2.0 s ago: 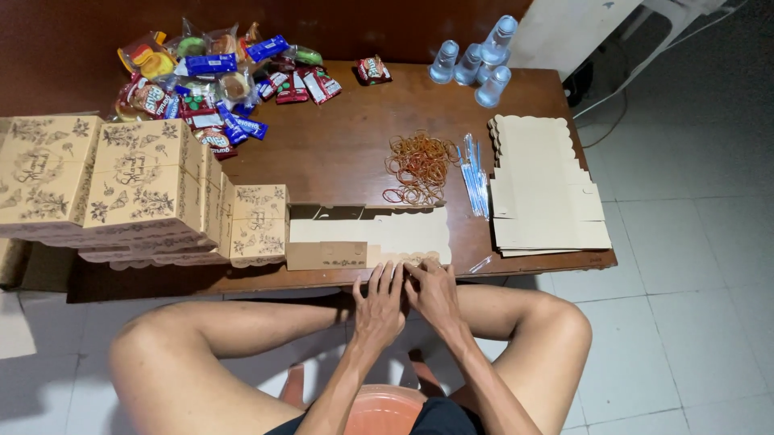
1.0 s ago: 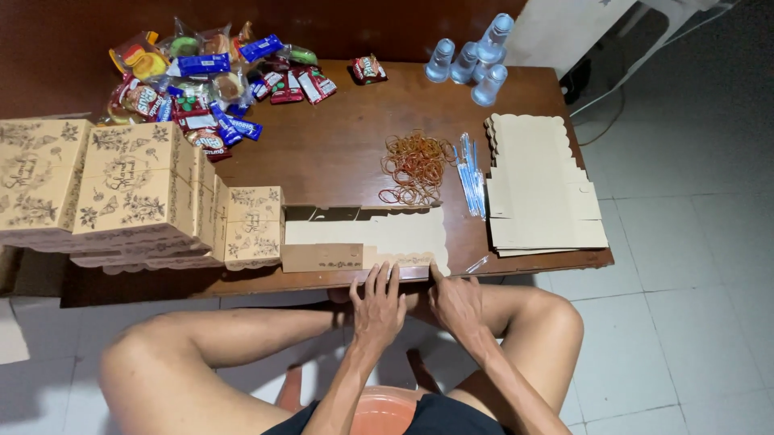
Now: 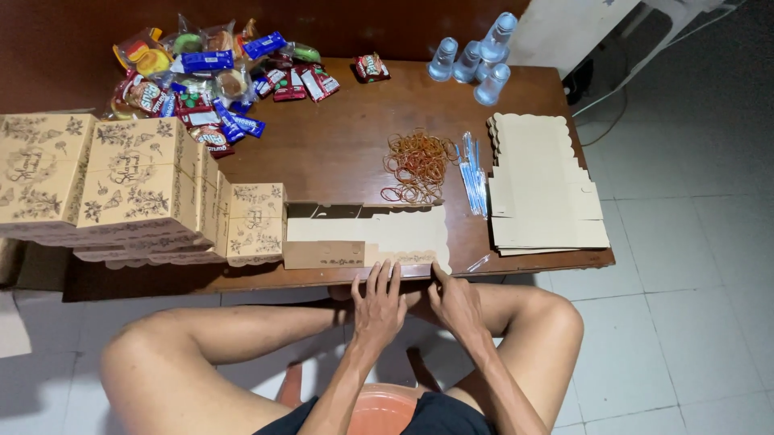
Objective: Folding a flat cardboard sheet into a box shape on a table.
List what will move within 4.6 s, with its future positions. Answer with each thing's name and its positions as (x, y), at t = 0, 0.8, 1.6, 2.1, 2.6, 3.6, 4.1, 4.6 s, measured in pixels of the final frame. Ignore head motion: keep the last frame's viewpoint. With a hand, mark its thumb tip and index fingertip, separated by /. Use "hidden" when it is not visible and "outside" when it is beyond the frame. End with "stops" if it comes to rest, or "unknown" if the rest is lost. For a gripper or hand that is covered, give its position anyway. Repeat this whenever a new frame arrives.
left hand: (402, 297)/(399, 266) (395, 305)/(401, 270) (396, 308)/(400, 270) (391, 313)/(399, 270) (389, 314)/(399, 269) (465, 258)/(475, 243) unknown
right hand: (435, 286)/(432, 266) (442, 257)/(445, 244) (446, 257)/(456, 242) outside/(588, 380) outside (449, 222)/(461, 226) (423, 212)/(436, 195) (435, 208)/(438, 203)

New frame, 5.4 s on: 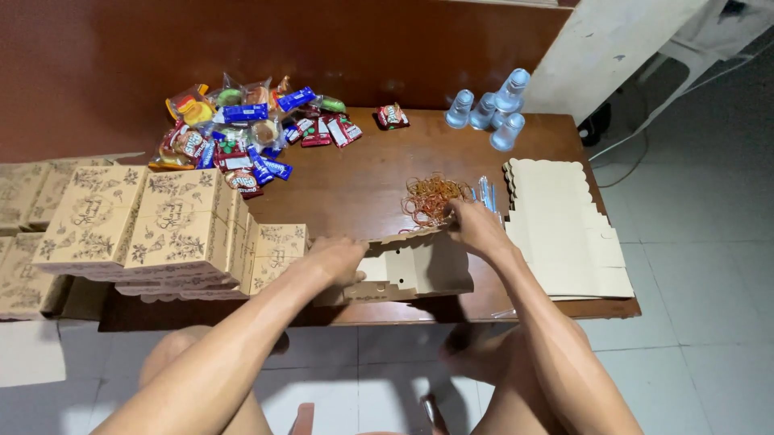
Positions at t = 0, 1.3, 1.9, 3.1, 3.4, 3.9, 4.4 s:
foldable kraft cardboard box blank: (397, 265) (409, 240) (382, 238) (385, 237) (385, 237) (382, 235) (385, 222)
left hand: (364, 280)/(360, 261) (372, 284)/(362, 256) (365, 294)/(355, 263) (345, 272)/(344, 269) (341, 268)/(342, 265) (341, 273)/(339, 272) (367, 264)/(367, 257)
right hand: (448, 235)/(446, 216) (439, 176)/(432, 147) (382, 292)/(380, 270) (352, 304)/(363, 280) (353, 292)/(367, 284) (360, 293)/(372, 297) (369, 257)/(380, 269)

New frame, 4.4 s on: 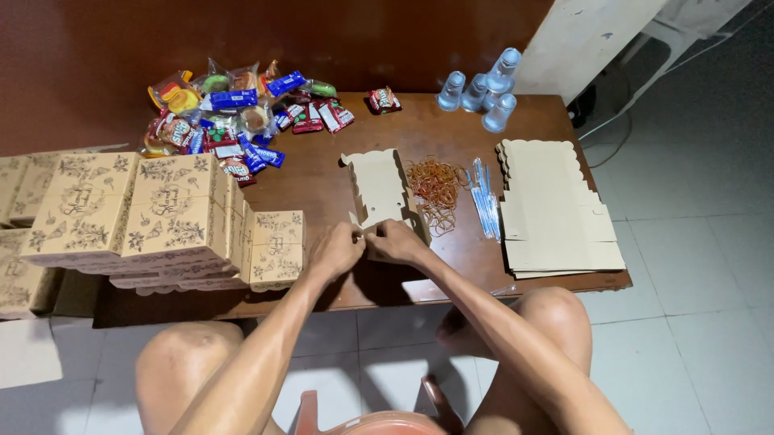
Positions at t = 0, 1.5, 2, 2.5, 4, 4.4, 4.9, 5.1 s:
left hand: (367, 245)/(366, 239) (358, 238)/(350, 226) (360, 236)/(349, 226) (362, 236)/(354, 224) (361, 241)/(351, 227) (352, 239)/(354, 234) (354, 242)/(359, 238) (352, 242)/(358, 240)
right hand: (368, 238)/(380, 251) (370, 233)/(368, 232) (365, 232)/(368, 233) (370, 235)/(368, 233) (363, 237)/(367, 236) stops

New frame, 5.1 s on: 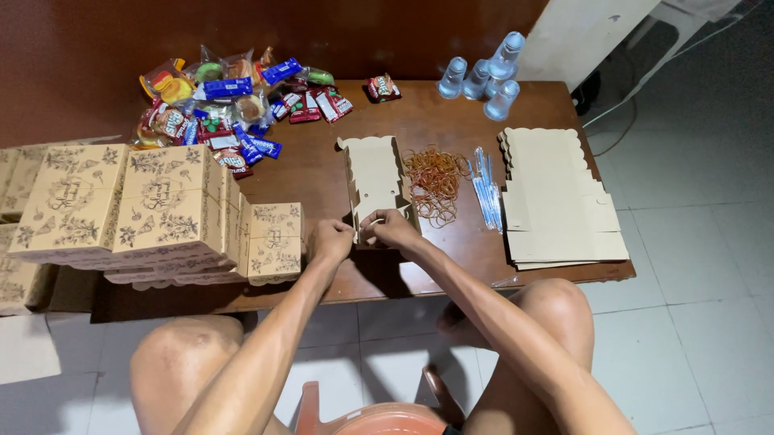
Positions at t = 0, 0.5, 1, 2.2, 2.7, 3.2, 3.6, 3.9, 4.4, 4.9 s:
foldable kraft cardboard box blank: (377, 190) (375, 191) (374, 192) (374, 199) (365, 194) (373, 200) (366, 199) (356, 198) stops
left hand: (350, 234)/(356, 232) (347, 236)/(354, 236) (359, 236)/(352, 246) (400, 272)/(405, 257) (397, 234)/(390, 220) (402, 251)/(397, 219) (394, 248)/(389, 244) (381, 241)/(385, 237) stops
right hand: (363, 232)/(361, 228) (358, 237)/(354, 229) (364, 236)/(354, 230) (412, 237)/(407, 237) (404, 229)/(397, 226) (412, 254)/(413, 240) (406, 247)/(408, 239) (393, 239)/(400, 233) (389, 241)/(394, 233) (388, 240)/(393, 234)

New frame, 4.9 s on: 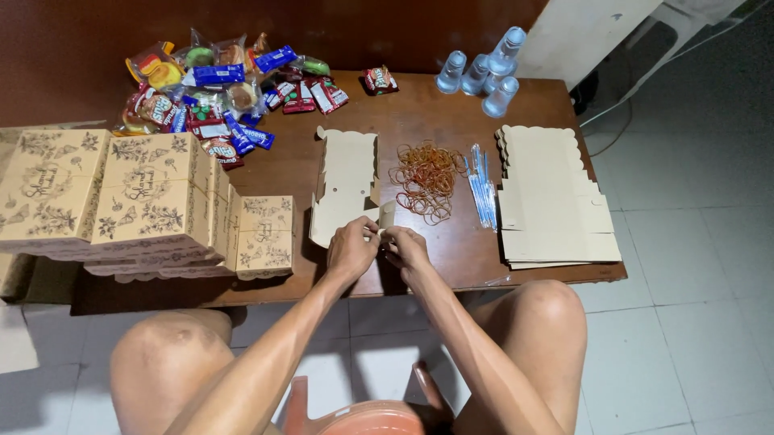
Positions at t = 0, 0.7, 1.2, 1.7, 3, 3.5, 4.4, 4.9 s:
foldable kraft cardboard box blank: (347, 192) (347, 190) (346, 191) (347, 191) (348, 192) (348, 192) (353, 196) (365, 201)
left hand: (378, 239)/(379, 233) (380, 241)/(381, 234) (373, 235)/(380, 231) (374, 235)/(379, 229) (374, 235)/(377, 228) (371, 235)/(378, 231) (377, 229)/(378, 220) (380, 218)/(382, 213)
right hand: (382, 236)/(388, 229) (381, 236)/(385, 230) (384, 234)/(388, 230) (380, 234)/(384, 231) (383, 233)/(383, 238) (380, 228)/(381, 239) (394, 232)/(402, 241) (405, 242)/(417, 245)

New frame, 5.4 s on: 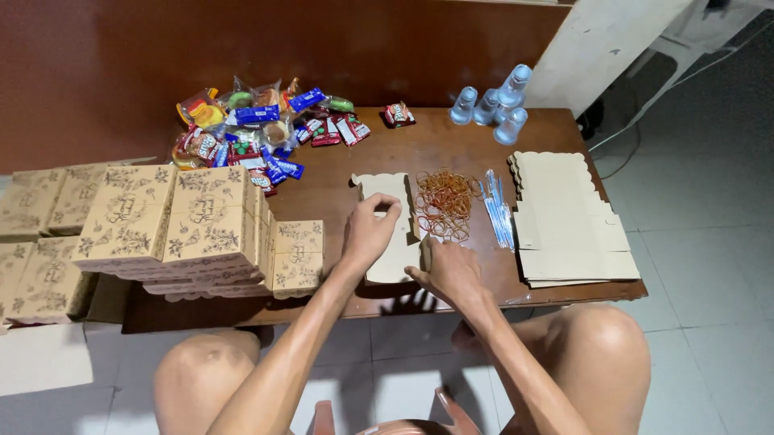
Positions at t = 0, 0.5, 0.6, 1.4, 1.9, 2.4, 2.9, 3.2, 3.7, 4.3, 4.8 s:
foldable kraft cardboard box blank: (389, 231) (391, 231) (390, 230) (390, 242) (395, 243) (396, 243) (393, 246) (395, 243) (409, 233) (417, 225) (419, 224)
left hand: (395, 207)/(399, 202) (381, 247)/(373, 227) (378, 257)/(371, 232) (357, 280)/(367, 258) (373, 274)/(379, 248) (383, 268)/(377, 244) (383, 264)/(375, 241) (385, 263)/(375, 242) (388, 258)/(385, 234) (391, 259)/(390, 239) (390, 263)/(395, 250)
right hand: (410, 270)/(430, 255) (424, 279)/(423, 258) (425, 277)/(425, 260) (414, 302)/(406, 284) (416, 302)/(400, 277) (402, 309)/(391, 281) (401, 312)/(384, 287) (398, 307)/(387, 282) (399, 291)/(396, 268) (395, 279)/(403, 253) (405, 251)/(388, 233)

